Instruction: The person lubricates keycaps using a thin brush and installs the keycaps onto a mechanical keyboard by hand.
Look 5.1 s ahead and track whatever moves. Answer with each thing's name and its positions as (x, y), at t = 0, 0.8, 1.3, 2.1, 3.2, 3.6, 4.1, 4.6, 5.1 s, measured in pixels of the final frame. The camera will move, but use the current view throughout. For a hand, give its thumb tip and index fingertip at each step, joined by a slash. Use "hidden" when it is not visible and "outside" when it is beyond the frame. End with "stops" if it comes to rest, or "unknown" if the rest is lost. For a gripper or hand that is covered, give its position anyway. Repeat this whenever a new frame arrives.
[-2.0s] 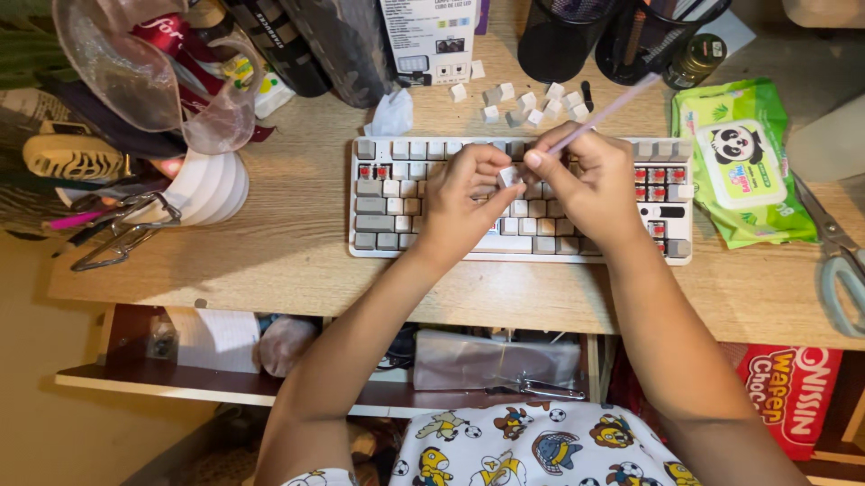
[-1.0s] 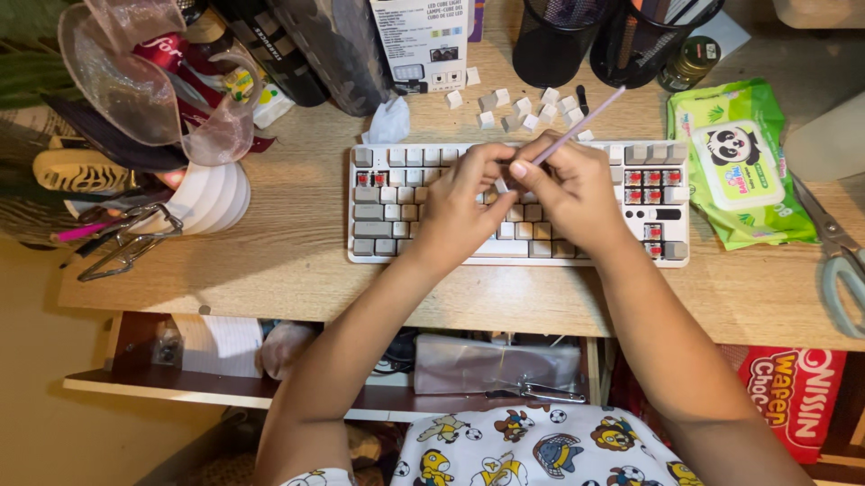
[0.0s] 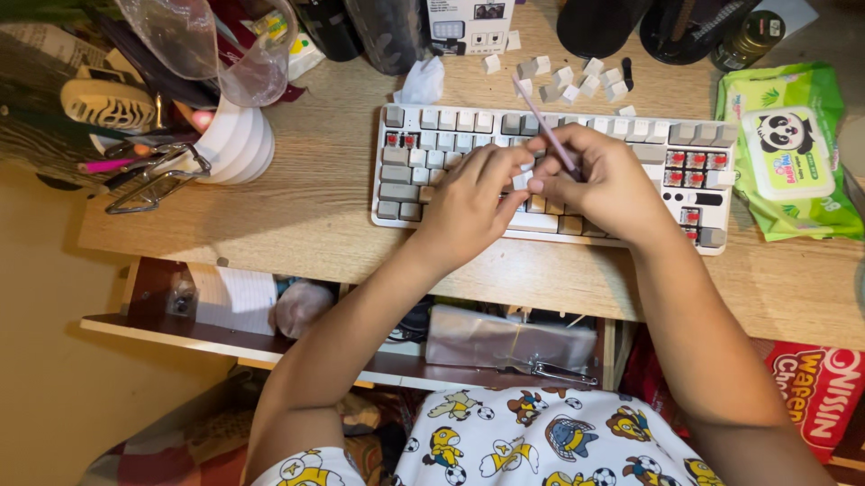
thin pink brush: (547, 131) (528, 148) (515, 155) (539, 141) outside outside (649, 16) (634, 26) (580, 52)
white keycap: (523, 177) (522, 199) (516, 202) hidden (518, 199) stops
white keycap: (524, 86) (524, 86) (524, 86) (524, 86) (526, 65) (527, 57) (536, 79) (529, 92) (530, 113)
left hand: (523, 194)/(526, 155) (530, 216)/(519, 196) (496, 209)/(509, 203) (512, 183)/(511, 174) (503, 79)/(508, 75) (520, 64)/(526, 44) (524, 81)/(540, 59) (530, 98)/(539, 74) (536, 126)/(534, 95)
right hand: (535, 179)/(531, 149) (531, 197)/(540, 185) (530, 197)/(533, 182) (535, 163)/(530, 153) (571, 65)/(576, 49) (595, 30)/(607, 13) (568, 56)/(582, 46) (563, 64)/(572, 56) (541, 111)/(539, 82)

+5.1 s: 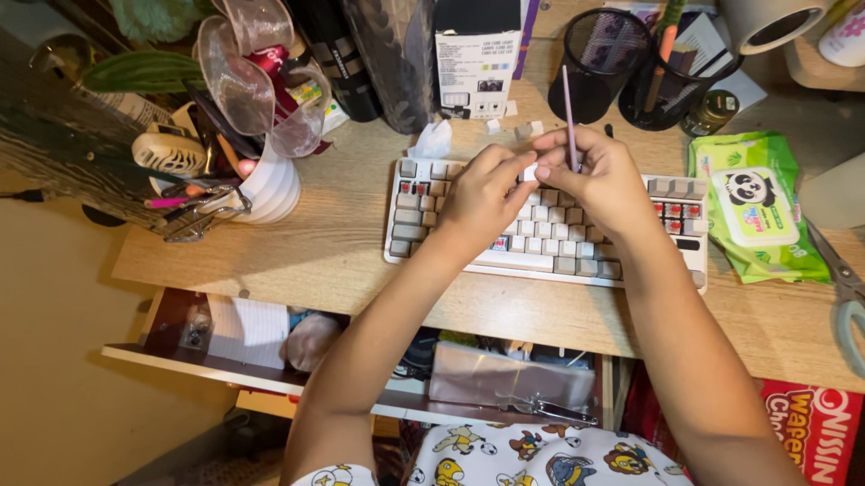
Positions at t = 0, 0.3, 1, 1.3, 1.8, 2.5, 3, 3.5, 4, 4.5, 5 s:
thin pink brush: (570, 124) (558, 136) (516, 199) (498, 203) (490, 211) (491, 209) (486, 206) (580, 97) (608, 87) (620, 82) (642, 89)
white keycap: (530, 171) (524, 188) (503, 238) (504, 240) hidden hidden hidden (504, 240) stops
left hand: (535, 182)/(533, 157) (523, 199)/(525, 174) (504, 244)/(506, 234) (499, 245)/(494, 244) (501, 253)/(489, 252) (493, 261)/(488, 253) (501, 264)/(487, 253) (515, 150)/(524, 147) (550, 135)/(557, 130) (548, 133)/(558, 121) (552, 118)/(564, 112)
right hand: (539, 170)/(536, 146) (536, 183)/(534, 156) (519, 235)/(523, 224) (521, 235)/(521, 226) (517, 239)/(499, 219) (518, 238)/(503, 218) (519, 239)/(499, 217) (570, 117)/(572, 139) (594, 118)/(591, 118) (596, 124)/(598, 120) (593, 104)/(609, 100)

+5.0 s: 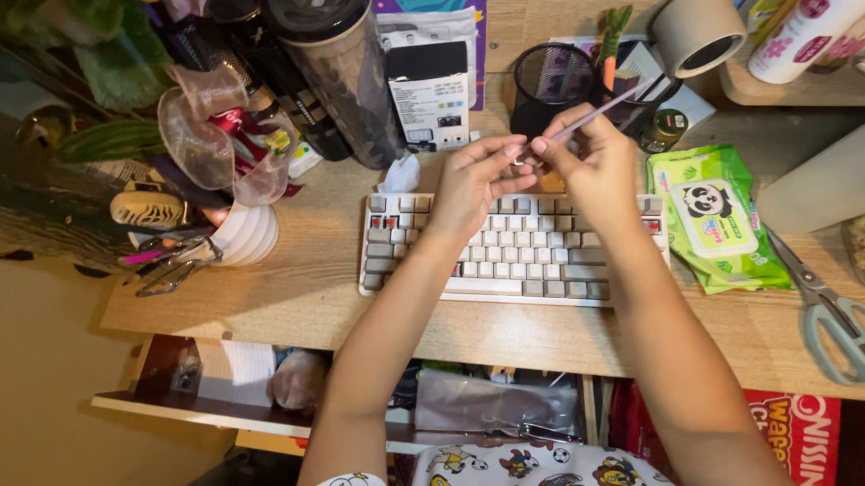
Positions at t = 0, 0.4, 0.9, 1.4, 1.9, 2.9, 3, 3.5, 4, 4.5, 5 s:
thin pink brush: (585, 119) (595, 115) (588, 128) (518, 160) (488, 193) (455, 231) (452, 229) (446, 232) (538, 120) (541, 112) (550, 125)
white keycap: (520, 158) (525, 165) (519, 178) (483, 212) (473, 240) hidden hidden hidden (458, 264) stops
left hand: (510, 149)/(522, 142) (511, 160)/(525, 149) (509, 171)/(520, 162) (485, 224)/(490, 195) (473, 250)/(461, 231) (453, 270)/(445, 269) (452, 272)/(444, 271) (455, 273)/(446, 266) (492, 168)/(493, 166) (488, 152)/(489, 152) (484, 157)/(491, 154)
right hand: (543, 135)/(557, 131) (543, 142)/(555, 138) (535, 155)/(545, 154) (506, 182)/(496, 184) (475, 234)/(470, 210) (474, 260)/(464, 241) (475, 259)/(464, 247) (471, 263)/(463, 246) (526, 148)/(530, 154) (528, 138)/(527, 137) (541, 152)/(532, 148)

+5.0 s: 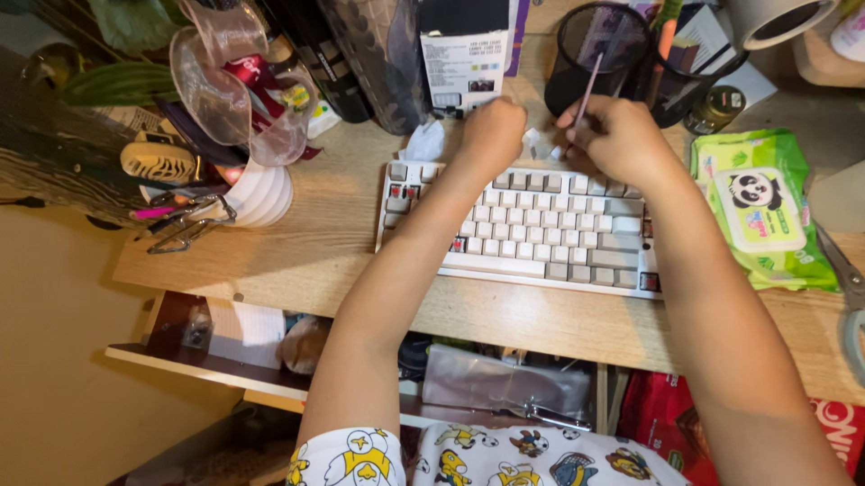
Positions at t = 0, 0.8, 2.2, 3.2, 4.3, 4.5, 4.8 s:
thin pink brush: (585, 99) (597, 126) (731, 156) (700, 179) (708, 169) stops
white keycap: hidden (512, 169) (684, 204) (681, 224) hidden hidden hidden
left hand: (508, 131)/(516, 129) (503, 167)/(513, 154) (675, 212)/(701, 176) (650, 231)/(670, 223) (673, 217)/(670, 204) (677, 211)/(668, 213) (683, 211)/(675, 213)
right hand: (572, 128)/(563, 123) (545, 144)/(553, 140) (715, 191)/(700, 181) (684, 230)/(700, 216) (685, 207)/(699, 195) (682, 214)/(697, 203) (694, 214)/(702, 205)

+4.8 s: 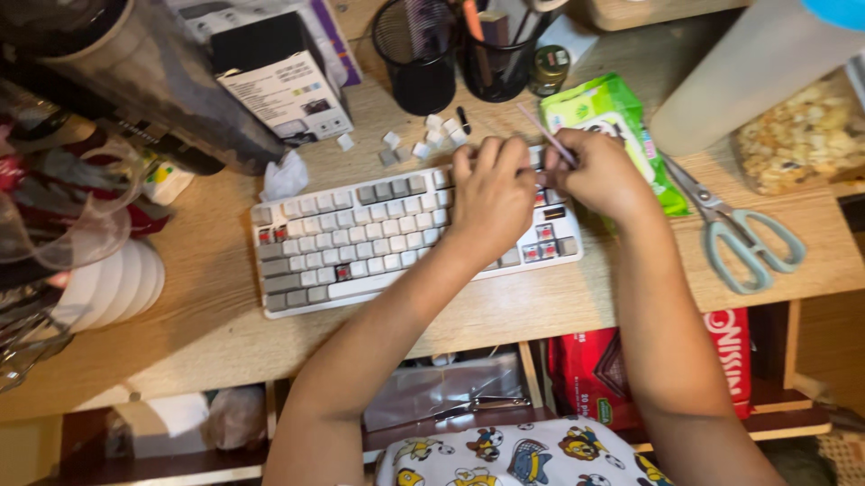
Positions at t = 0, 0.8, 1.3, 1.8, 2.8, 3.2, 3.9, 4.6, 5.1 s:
thin pink brush: (550, 138) (525, 133) (564, 113) (495, 119) (406, 90) (397, 96) (413, 107) (385, 135) (343, 222)
white keycap: (392, 139) (392, 139) (392, 139) hidden hidden (382, 145) (380, 164) (336, 202) (321, 252)
left hand: (530, 187)/(525, 190) (532, 179)/(529, 181) (507, 171)/(522, 163) (461, 174)/(472, 173) (365, 142)/(374, 129) (389, 152)/(379, 136) (389, 174)/(380, 155) (342, 208)/(319, 191) (319, 267)/(322, 247)
right hand: (550, 181)/(553, 170) (543, 178)/(544, 160) (569, 153)/(563, 144) (498, 149)/(502, 151) (405, 126)/(400, 121) (391, 138)/(390, 145) (391, 119)/(399, 118) (362, 176)/(363, 173) (362, 267)/(365, 247)

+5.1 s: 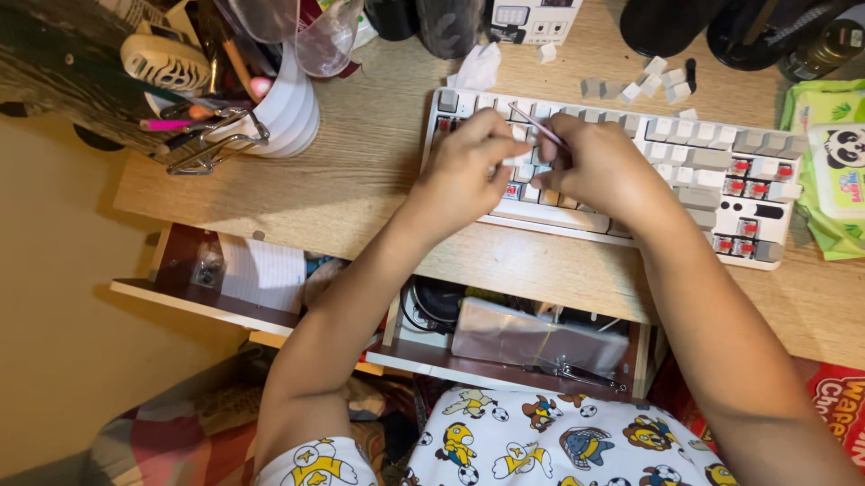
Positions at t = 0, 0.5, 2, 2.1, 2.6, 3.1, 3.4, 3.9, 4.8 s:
thin pink brush: (543, 130) (526, 136) (568, 120) (583, 114) (609, 155) (568, 156) (568, 154) (573, 155) (576, 156)
left hand: (508, 166)/(527, 145) (519, 191)/(533, 178) (514, 187)/(516, 185) (519, 183)/(528, 178) (570, 217)/(565, 198) (571, 208)/(571, 180) (570, 207)/(575, 175) (565, 202)/(571, 177) (564, 198)/(566, 183)
right hand: (540, 184)/(553, 165) (551, 179)/(541, 135) (560, 140)/(560, 145) (577, 139)/(568, 141) (590, 160)/(591, 160) (589, 198)/(586, 179) (588, 197)/(585, 172) (590, 194)/(589, 175) (583, 205)/(588, 182)

